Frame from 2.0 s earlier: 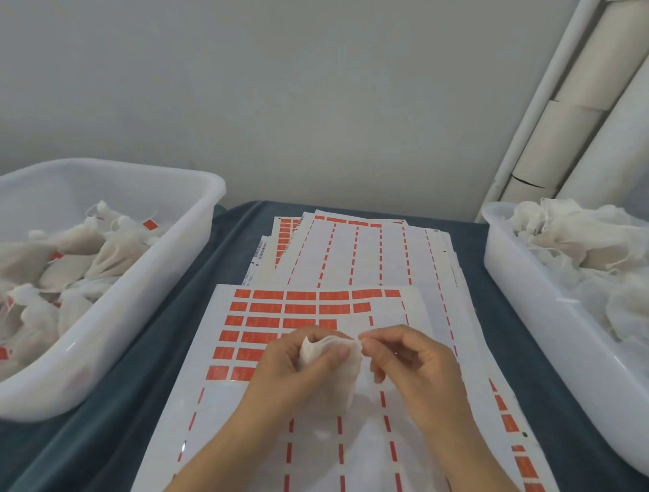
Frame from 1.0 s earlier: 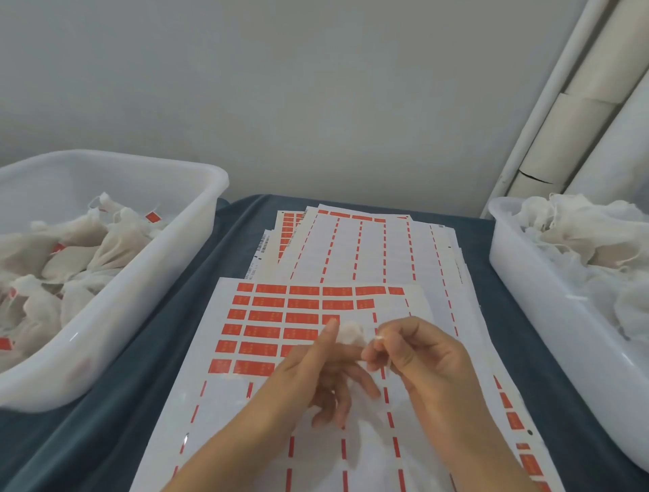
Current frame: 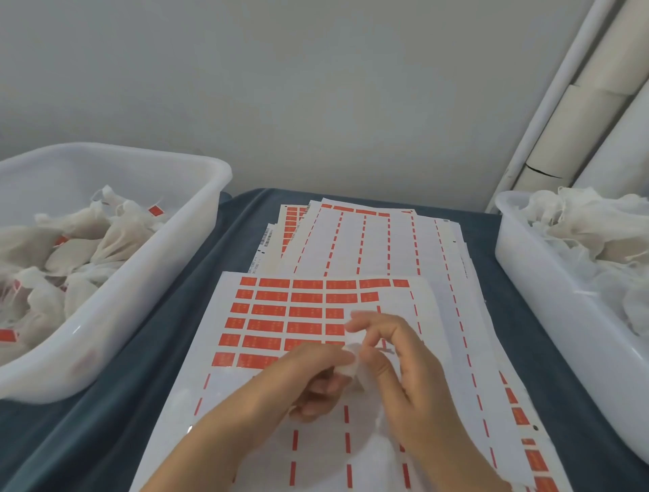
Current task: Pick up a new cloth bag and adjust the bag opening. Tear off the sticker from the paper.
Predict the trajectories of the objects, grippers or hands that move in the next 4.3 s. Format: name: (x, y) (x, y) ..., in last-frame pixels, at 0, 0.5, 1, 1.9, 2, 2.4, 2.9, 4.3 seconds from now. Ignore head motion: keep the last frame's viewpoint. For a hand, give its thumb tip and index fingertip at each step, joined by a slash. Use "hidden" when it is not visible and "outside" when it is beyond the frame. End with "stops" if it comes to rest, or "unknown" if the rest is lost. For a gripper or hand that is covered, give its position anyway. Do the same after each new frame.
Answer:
small white cloth drawstring bag: (354, 367) (367, 380) (369, 383) (364, 405) (364, 403) (365, 395) (364, 372) hidden
left hand: (356, 352)/(329, 384) (368, 358)/(368, 368) (373, 362)/(380, 369) (349, 342)/(347, 329) (351, 336)/(348, 324) (363, 346)/(353, 331) (372, 354)/(366, 365) (355, 280)/(360, 261)
right hand: (358, 345)/(351, 345) (368, 338)/(361, 327) (370, 344)/(352, 337) (361, 351)/(335, 358) (363, 345)/(334, 352) (365, 345)/(339, 352) (366, 335)/(347, 342) (418, 294)/(435, 282)

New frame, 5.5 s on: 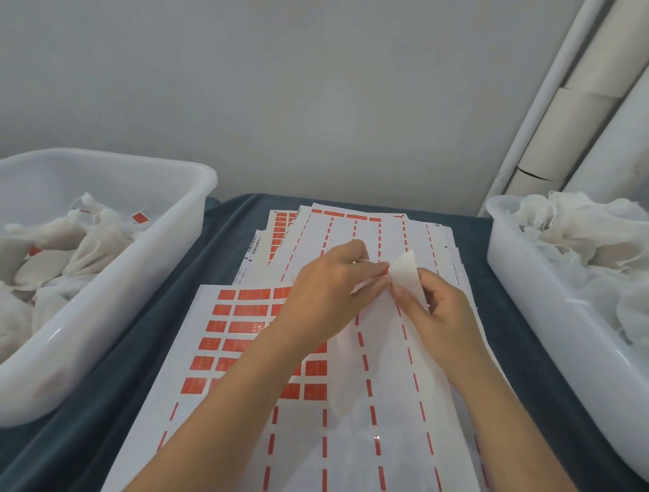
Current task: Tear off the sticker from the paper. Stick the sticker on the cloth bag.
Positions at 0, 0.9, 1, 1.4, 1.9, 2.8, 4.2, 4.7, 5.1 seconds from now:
small white cloth drawstring bag: hidden hidden hidden hidden hidden (315, 335) (304, 372) (306, 360) (297, 380)
red two-panel sticker: (383, 272) (386, 271) (386, 269) (379, 273) (411, 298) (408, 251) (356, 335) (354, 331) (350, 329)
left hand: (387, 278)/(388, 259) (385, 275)/(392, 259) (383, 269)/(389, 253) (374, 271)/(378, 258) (380, 344)/(376, 322) (366, 332)/(351, 313) (356, 322)/(352, 334) (358, 326)/(355, 332) (354, 324)/(353, 327)
right hand: (389, 282)/(388, 271) (389, 282)/(393, 277) (389, 280)/(392, 272) (409, 275)/(429, 256) (409, 288)/(399, 287) (377, 320)/(406, 257) (364, 332)/(361, 317) (360, 328)/(361, 314) (361, 327)/(351, 320)

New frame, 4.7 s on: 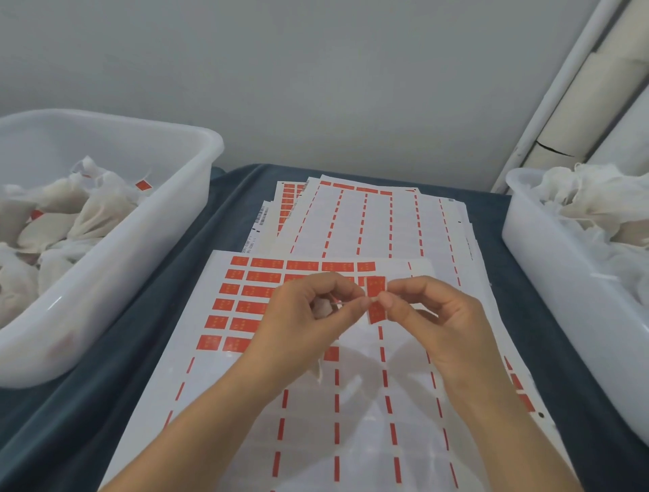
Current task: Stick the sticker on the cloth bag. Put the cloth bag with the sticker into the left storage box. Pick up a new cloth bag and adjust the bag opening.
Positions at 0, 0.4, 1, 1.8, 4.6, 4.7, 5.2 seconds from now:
small white cloth drawstring bag: (321, 330) (312, 349) (262, 310) (331, 364) hidden hidden hidden
small white cloth drawstring bag: hidden hidden hidden hidden (533, 327) (407, 384) (342, 336)
red two-panel sticker: (376, 299) (371, 298) (376, 292) (371, 280) hidden hidden hidden
left hand: (375, 297)/(373, 302) (371, 294)/(370, 297) (381, 302)/(379, 268) (366, 282)/(373, 286) (409, 363)/(392, 236) (474, 394)/(459, 289) (378, 325)/(359, 310)
right hand: (379, 297)/(379, 284) (379, 297)/(367, 291) (389, 288)/(371, 287) (385, 293)/(387, 269) (526, 300)/(525, 306) (392, 339)/(391, 343) (382, 309)/(373, 298)

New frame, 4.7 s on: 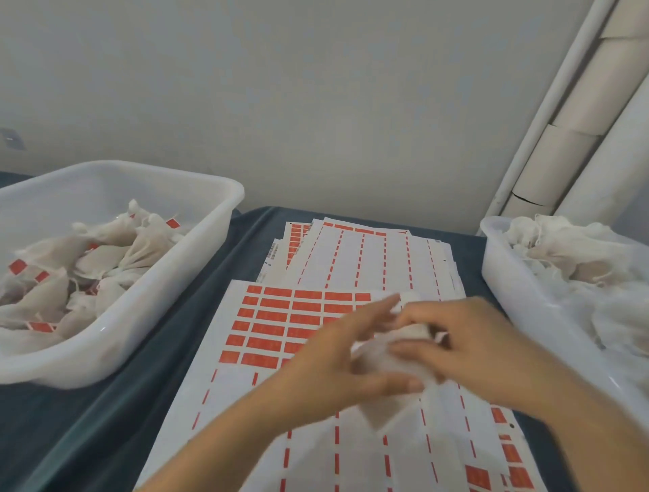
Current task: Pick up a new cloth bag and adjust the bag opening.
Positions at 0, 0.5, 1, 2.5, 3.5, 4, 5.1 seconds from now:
small white cloth drawstring bag: (390, 375) (342, 349) (339, 365) (360, 388) (375, 382) (380, 375) (380, 370)
left hand: (435, 378)/(426, 305) (371, 338)/(356, 330) (367, 326)/(368, 330) (361, 356)/(352, 381) (370, 356)/(372, 372) (355, 334)/(347, 325) (353, 333)/(361, 357)
right hand: (380, 344)/(379, 347) (374, 326)/(368, 318) (374, 330)/(366, 336) (359, 336)/(352, 333) (353, 353)/(338, 345) (361, 340)/(347, 350) (370, 329)/(354, 325)

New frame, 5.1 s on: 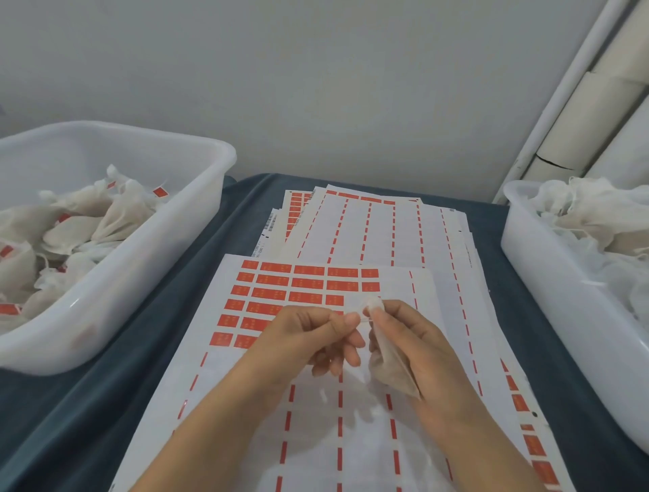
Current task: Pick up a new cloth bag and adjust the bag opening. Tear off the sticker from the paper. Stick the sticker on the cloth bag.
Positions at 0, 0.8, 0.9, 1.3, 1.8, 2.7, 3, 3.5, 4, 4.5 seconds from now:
small white cloth drawstring bag: (390, 360) (299, 332) (295, 327) (285, 315) (274, 295) hidden hidden hidden hidden (315, 333)
white backing sheet with red stickers: (315, 366) (315, 366) (315, 366) (316, 348) (311, 346) (316, 353) stops
red two-panel sticker: (360, 286) (360, 286) (360, 286) (360, 286) (354, 261) (333, 258) (367, 246) (425, 248) (422, 207) (424, 225)
left hand: (359, 317)/(368, 344) (327, 265)/(344, 265) (359, 263)/(360, 252) (373, 275)/(368, 249) (364, 267)/(368, 249) (351, 253)/(349, 248) (365, 254)/(364, 243) (401, 295)/(396, 281) (409, 294)/(395, 294) (369, 269)/(370, 278)
right hand: (378, 312)/(359, 307) (417, 278)/(450, 256) (415, 272)/(444, 257) (379, 283)/(380, 273) (379, 268)/(379, 258) (384, 271)/(392, 255) (408, 240)/(399, 263) (428, 247)/(415, 244) (397, 269)/(422, 217) (432, 245)/(424, 230)

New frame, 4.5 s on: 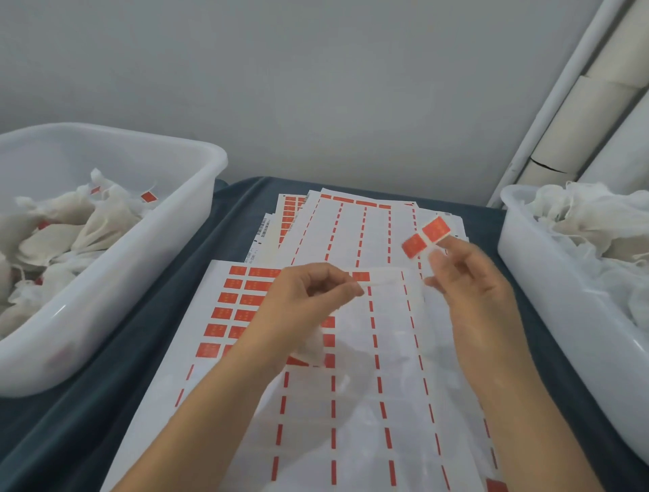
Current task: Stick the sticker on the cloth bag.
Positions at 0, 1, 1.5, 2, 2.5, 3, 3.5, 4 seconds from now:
small white cloth drawstring bag: (309, 347) (318, 345) (321, 340) (319, 340) (317, 337) (321, 337) (330, 337) (341, 336)
red two-panel sticker: (426, 237) (381, 298) (378, 295) (380, 287) (377, 281) (391, 288) (394, 289) (420, 281)
left hand: (365, 279)/(367, 289) (373, 288)/(373, 296) (371, 286)/(374, 292) (374, 282)/(372, 289) (365, 280)/(367, 286) (378, 288)/(379, 294) (384, 287)/(381, 250) (387, 279)/(396, 269)
right hand: (432, 256)/(424, 239) (375, 292)/(376, 285) (377, 293)/(372, 279) (392, 287)/(378, 281) (419, 253)/(403, 255) (394, 278)/(385, 273) (399, 276)/(379, 278) (411, 255)/(410, 252)

